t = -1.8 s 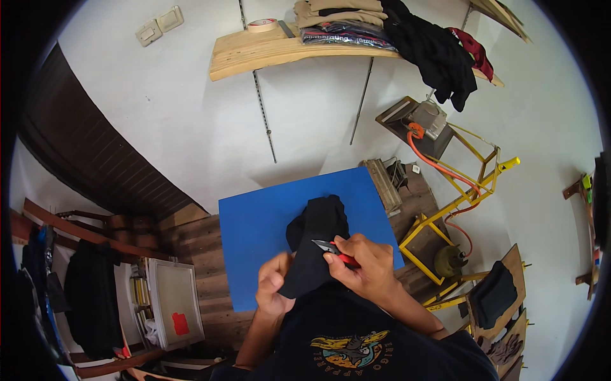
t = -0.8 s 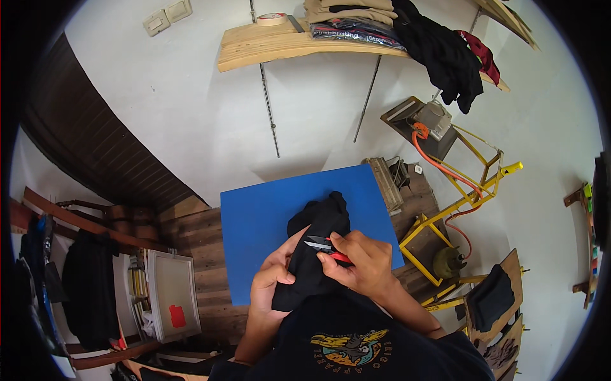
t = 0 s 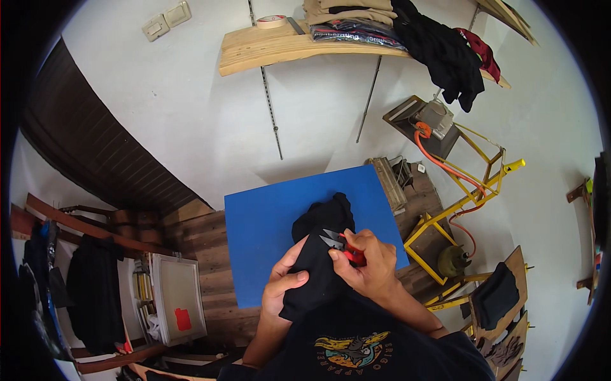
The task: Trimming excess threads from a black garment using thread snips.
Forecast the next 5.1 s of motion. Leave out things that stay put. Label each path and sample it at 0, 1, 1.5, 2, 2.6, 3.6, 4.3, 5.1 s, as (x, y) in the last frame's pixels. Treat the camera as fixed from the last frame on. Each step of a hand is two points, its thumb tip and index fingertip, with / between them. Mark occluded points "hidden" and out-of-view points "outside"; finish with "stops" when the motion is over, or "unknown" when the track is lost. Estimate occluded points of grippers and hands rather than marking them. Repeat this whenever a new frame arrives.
black garment: (315, 248) (332, 244) (292, 244) (293, 269) (295, 272) (300, 270) (303, 270) (305, 257)
red thread snips: (346, 247) (385, 222) (298, 312) (329, 248) (335, 253) (338, 255) (326, 258) (329, 268)
left hand: (307, 275)/(313, 234) (307, 259)/(306, 234) (264, 207)/(275, 191) (307, 230)/(310, 226) (319, 230)/(317, 227) (321, 219)/(324, 216) (321, 216)/(320, 212) (330, 213)/(317, 186)
right hand: (332, 250)/(349, 240) (355, 228)/(358, 221) (293, 328)/(279, 294) (320, 259)/(335, 235) (326, 263)/(340, 244) (330, 263)/(342, 240) (328, 265)/(329, 248) (327, 272)/(329, 257)

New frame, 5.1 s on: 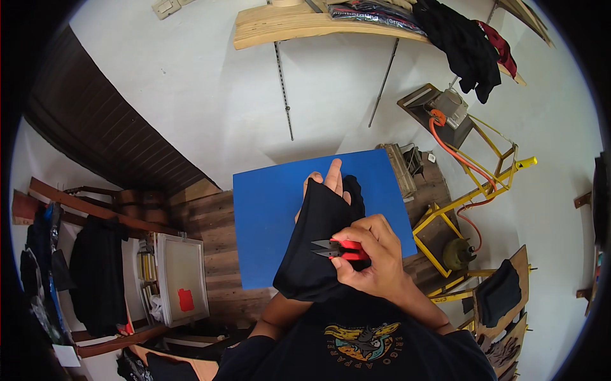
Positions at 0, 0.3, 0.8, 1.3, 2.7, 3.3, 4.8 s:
black garment: (315, 238) (318, 231) (321, 223) (325, 215) (429, 168) (419, 175) (306, 230)
red thread snips: (341, 250) (340, 251) (338, 254) (326, 257) (498, 145) (536, 137) (339, 196)
left hand: (344, 193)/(332, 165) (334, 191)/(321, 165) (316, 179)/(307, 158) (293, 164)/(288, 151) (361, 206)/(361, 192) (393, 195)/(372, 178) (284, 208)/(291, 209)
right hand: (338, 255)/(342, 238) (337, 255)/(343, 240) (338, 256)/(343, 244) (330, 261)/(330, 252) (507, 112)/(493, 101) (549, 87)/(546, 77) (311, 206)/(312, 194)

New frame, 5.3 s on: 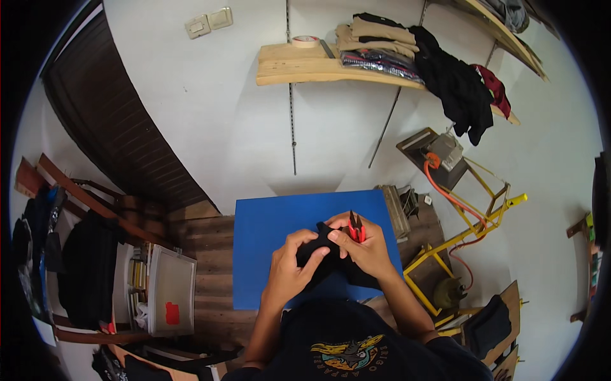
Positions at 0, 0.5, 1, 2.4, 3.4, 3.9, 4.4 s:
black garment: (329, 262) (364, 252) (391, 239) (384, 273) (385, 266) (384, 271) (385, 272)
red thread snips: (356, 228) (440, 219) (497, 168) (415, 231) (429, 250) (405, 269) (401, 275)
left hand: (320, 247)/(306, 236) (345, 277)/(332, 275) (332, 294)/(327, 291) (374, 262)/(366, 245) (367, 258)/(383, 258) (368, 261)/(386, 262) (372, 262)/(389, 263)
right hand: (332, 234)/(331, 230) (421, 215)/(419, 212) (491, 160)/(484, 155) (401, 232)/(392, 238) (416, 255)/(427, 240) (392, 276)/(407, 260) (391, 282)/(405, 267)

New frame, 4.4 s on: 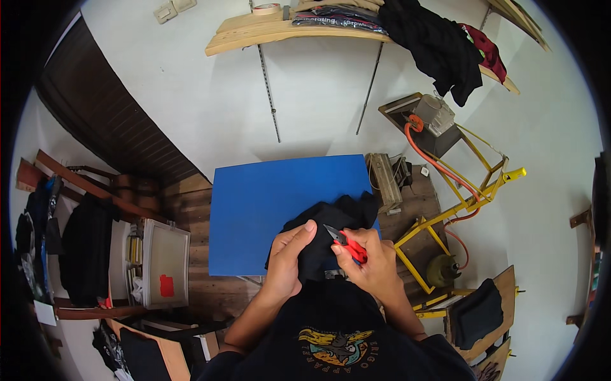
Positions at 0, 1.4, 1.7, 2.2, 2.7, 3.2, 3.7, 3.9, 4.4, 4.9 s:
black garment: (323, 236) (337, 225) (340, 222) (350, 218) (333, 224) (335, 227) (337, 221) stops
red thread snips: (346, 243) (350, 252) (357, 245) (397, 187) (367, 215) (355, 231) (345, 246) (343, 248) (340, 255) (338, 257)
left hand: (306, 223)/(329, 227) (329, 212)/(317, 173) (332, 209)/(319, 172) (334, 222)/(335, 207) (318, 221)/(333, 219) (317, 219)/(335, 221) (317, 219)/(334, 206) (315, 217)/(331, 206) (316, 214)/(328, 204) (319, 210)/(334, 199)
right hand: (333, 250)/(350, 233) (341, 262)/(352, 244) (347, 253)/(358, 229) (375, 192)/(375, 194) (357, 218)/(368, 204) (345, 233)/(358, 229) (333, 254)/(345, 246) (332, 257)/(345, 246) (328, 263)/(346, 250) (327, 267)/(344, 253)

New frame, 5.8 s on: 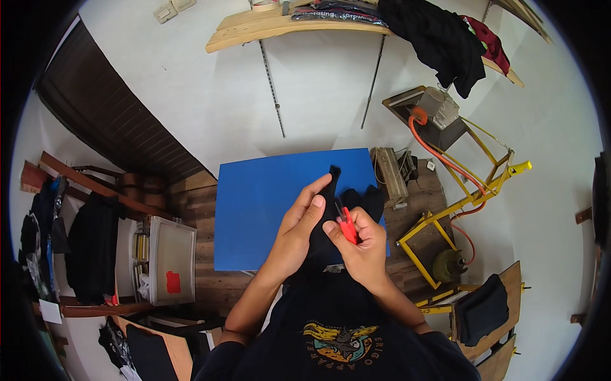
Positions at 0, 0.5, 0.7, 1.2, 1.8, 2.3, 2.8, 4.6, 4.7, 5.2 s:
black garment: (325, 229) (334, 210) (329, 222) (329, 227) (337, 218) (345, 217) (332, 234) (321, 235) (322, 235) (329, 222)
red thread snips: (346, 222) (372, 205) (366, 208) (358, 229) (350, 236) (348, 245) (363, 203) (349, 231) (347, 232) (346, 237)
left hand: (321, 197)/(331, 179) (332, 228)/(333, 234) (321, 220)/(334, 225) (314, 214)/(336, 218) (320, 210)/(341, 219) (336, 213)/(331, 227) (333, 208)/(332, 223) (307, 223)/(328, 223) (308, 218)/(329, 221) (315, 214)/(335, 220)
right hand: (328, 225)/(340, 231) (354, 205)/(363, 209) (349, 209)/(359, 210) (346, 231)/(362, 230) (335, 244)/(358, 243) (337, 255)/(359, 247) (352, 206)/(357, 204) (340, 231)/(356, 231) (338, 234)/(356, 233) (335, 244)/(354, 239)

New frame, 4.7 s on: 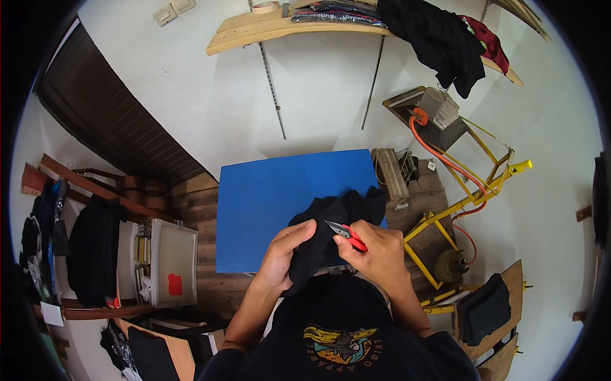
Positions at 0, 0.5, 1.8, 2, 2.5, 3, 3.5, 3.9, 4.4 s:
black garment: (322, 238) (329, 225) (324, 208) (305, 222) (299, 234) (306, 234) (301, 237) (300, 239) (305, 235)
red thread snips: (347, 235) (346, 241) (379, 154) (338, 150) (332, 211) (338, 219) (331, 231) (330, 230) (336, 241)
left hand: (307, 222)/(329, 224) (315, 217)/(335, 223) (309, 247)/(315, 229) (294, 260)/(311, 232) (272, 247)/(305, 223) (284, 245)/(316, 225) (285, 248)/(315, 224) (287, 255)/(316, 228) (291, 256)/(321, 228)
right hand: (338, 238)/(356, 236) (335, 248)/(355, 242) (348, 162)/(367, 161) (313, 166)/(331, 162) (322, 213)/(332, 209) (330, 221)/(342, 219) (321, 233)/(340, 229) (318, 237)/(335, 230) (321, 248)/(335, 241)

